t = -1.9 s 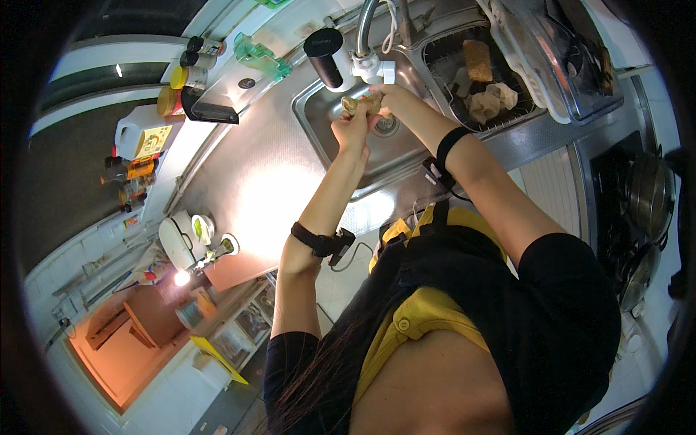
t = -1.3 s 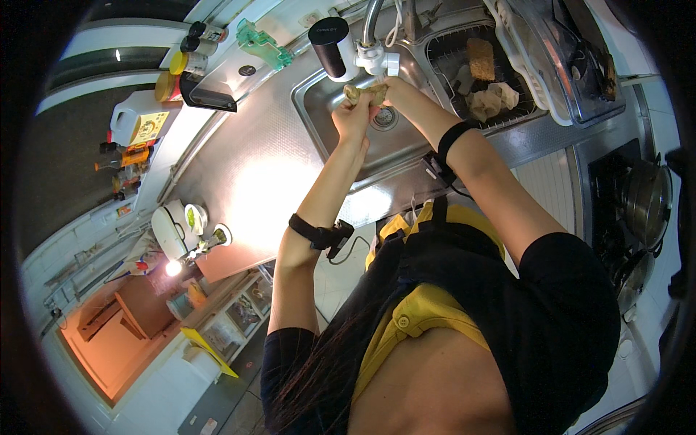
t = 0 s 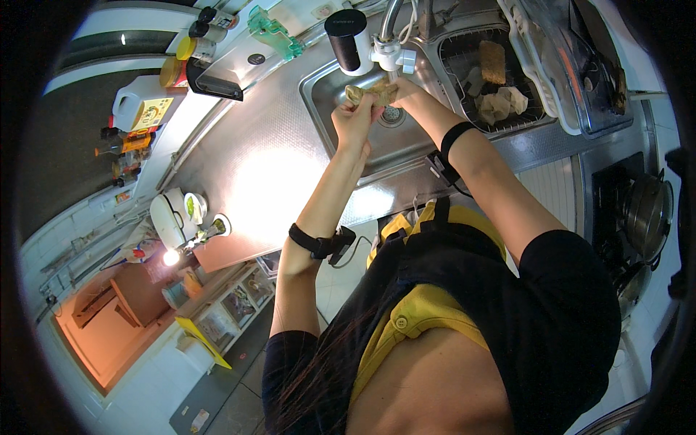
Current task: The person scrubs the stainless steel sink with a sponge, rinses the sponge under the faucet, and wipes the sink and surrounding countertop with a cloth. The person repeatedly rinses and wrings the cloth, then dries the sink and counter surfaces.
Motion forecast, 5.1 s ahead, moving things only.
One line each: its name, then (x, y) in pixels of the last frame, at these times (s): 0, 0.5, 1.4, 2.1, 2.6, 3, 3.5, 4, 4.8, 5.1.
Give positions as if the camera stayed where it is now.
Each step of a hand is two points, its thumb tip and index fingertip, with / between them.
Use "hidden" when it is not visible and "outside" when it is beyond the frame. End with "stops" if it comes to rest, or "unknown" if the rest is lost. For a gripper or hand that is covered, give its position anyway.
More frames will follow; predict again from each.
beige dish cloth: (373, 94) (375, 95) (379, 93) (397, 103) (401, 101) (402, 101) (404, 95) (400, 85) (409, 85) (406, 85)
left hand: (372, 94)/(375, 98) (373, 93)/(375, 97) (372, 94)/(373, 95) (402, 88)/(395, 93) (401, 83)/(396, 82) (401, 91)/(397, 79) (397, 88)/(398, 77) (389, 81)/(392, 80) (405, 80)/(397, 74) (402, 90)/(397, 82)
right hand: (378, 76)/(374, 79) (387, 79)/(381, 83) (396, 79)/(390, 86) (395, 97)/(398, 84) (404, 87)/(401, 74) (404, 76)/(407, 72) (409, 68)/(409, 68) (405, 69)/(406, 65) (412, 58)/(412, 53) (402, 60)/(404, 51)

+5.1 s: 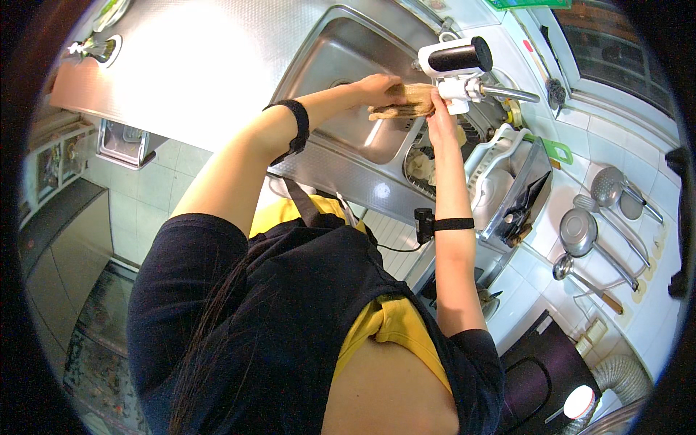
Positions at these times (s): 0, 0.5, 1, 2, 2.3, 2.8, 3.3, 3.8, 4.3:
left hand: (400, 100)/(399, 91) (362, 100)/(369, 89) (369, 89)/(371, 74) (431, 90)/(428, 81) (435, 86)/(429, 87) (427, 99)/(420, 100) (398, 93)/(404, 84) (401, 88)/(411, 81) (404, 81)/(410, 75)
right hand: (433, 90)/(435, 85) (440, 99)/(441, 94) (445, 99)/(445, 97) (439, 99)/(436, 95) (432, 101)/(430, 95) (421, 104)/(430, 91) (421, 103)/(431, 96) (420, 105)/(434, 103) (421, 101)/(431, 97)

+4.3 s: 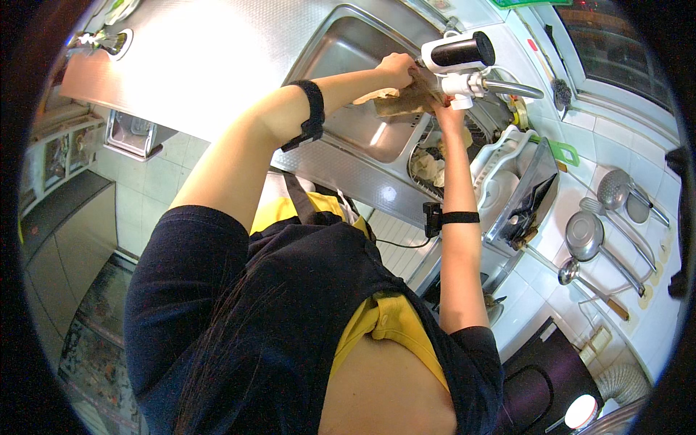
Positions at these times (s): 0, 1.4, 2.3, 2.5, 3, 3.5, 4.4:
beige dish cloth: (407, 98) (424, 105) (395, 106) (375, 97) (352, 105) (349, 123) (339, 114)
left hand: (409, 79)/(415, 73) (430, 98)/(424, 86) (409, 94)/(410, 89) (378, 83)/(381, 78) (340, 85)/(329, 100) (357, 99)/(357, 111) (336, 98)/(332, 99)
right hand: (426, 99)/(436, 95) (466, 108)/(476, 104) (369, 113)/(389, 97) (367, 108)/(377, 100) (359, 115)/(370, 103) (353, 133)/(358, 118) (342, 130)/(349, 127)

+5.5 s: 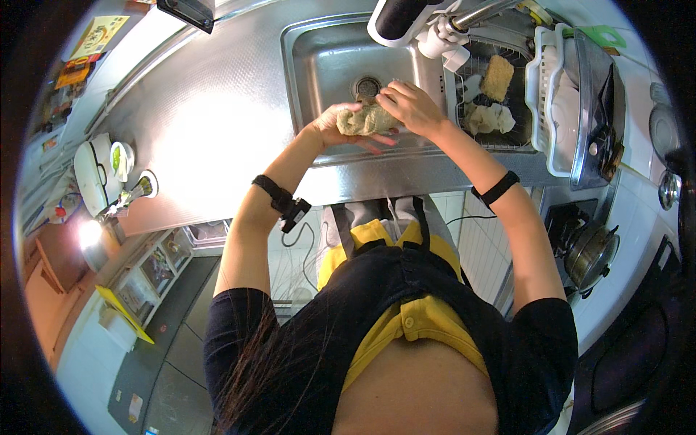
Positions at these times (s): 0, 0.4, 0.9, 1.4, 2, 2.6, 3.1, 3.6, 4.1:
beige dish cloth: (365, 120) (374, 112) (383, 111) (393, 106) (362, 93) (373, 93) (400, 139) (397, 133) (404, 145)
left hand: (363, 106)/(391, 116) (378, 134)/(374, 122) (379, 128)/(374, 126) (408, 125)/(401, 124) (387, 115)/(377, 116) (393, 127)/(381, 122) (388, 146)/(387, 138) (369, 140)/(375, 132) (364, 142)/(360, 124)
right hand: (393, 104)/(379, 95) (395, 103)/(385, 95) (394, 120)/(385, 100) (382, 76)/(371, 77) (351, 87)/(356, 93) (359, 87)/(368, 86) (417, 139)/(402, 105) (421, 141)/(413, 109) (429, 141)/(410, 113)

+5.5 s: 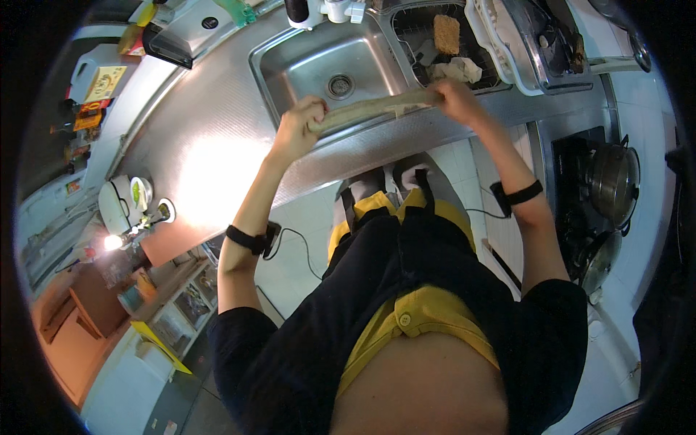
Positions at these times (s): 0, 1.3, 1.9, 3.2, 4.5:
beige dish cloth: (376, 108) (498, 107) (307, 167) (158, 145) (234, 126)
left hand: (319, 129)/(316, 123) (501, 137)/(504, 113) (319, 199)/(307, 176) (164, 143)/(155, 144) (252, 142)/(241, 125)
right hand: (429, 106)/(428, 98) (500, 135)/(504, 111) (326, 190)/(306, 173) (164, 142)/(157, 138) (260, 135)/(246, 121)

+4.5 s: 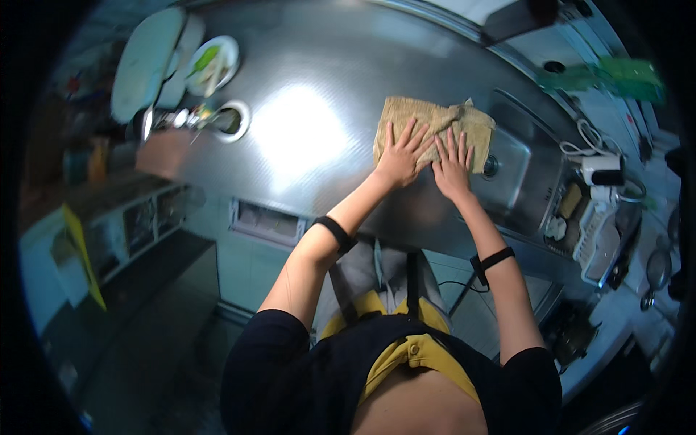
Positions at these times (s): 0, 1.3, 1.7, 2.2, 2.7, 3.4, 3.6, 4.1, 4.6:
beige dish cloth: (434, 133) (168, 174) (224, 248) (395, 222) (398, 170) (399, 191) (394, 186) (394, 176) (395, 174)
left hand: (428, 162)/(434, 136) (165, 180)/(172, 173) (208, 237)/(219, 228) (316, 171)/(322, 157) (371, 233)/(387, 215) (375, 192)/(380, 182) (371, 157)/(379, 139) (364, 174)/(368, 157) (375, 191)/(379, 183)
right hand: (434, 160)/(436, 135) (175, 178)/(175, 163) (273, 234)/(281, 217) (433, 260)/(438, 248) (390, 235)/(388, 221) (418, 196)/(411, 185) (412, 166)/(410, 143) (417, 170)/(418, 157) (404, 180)/(412, 178)

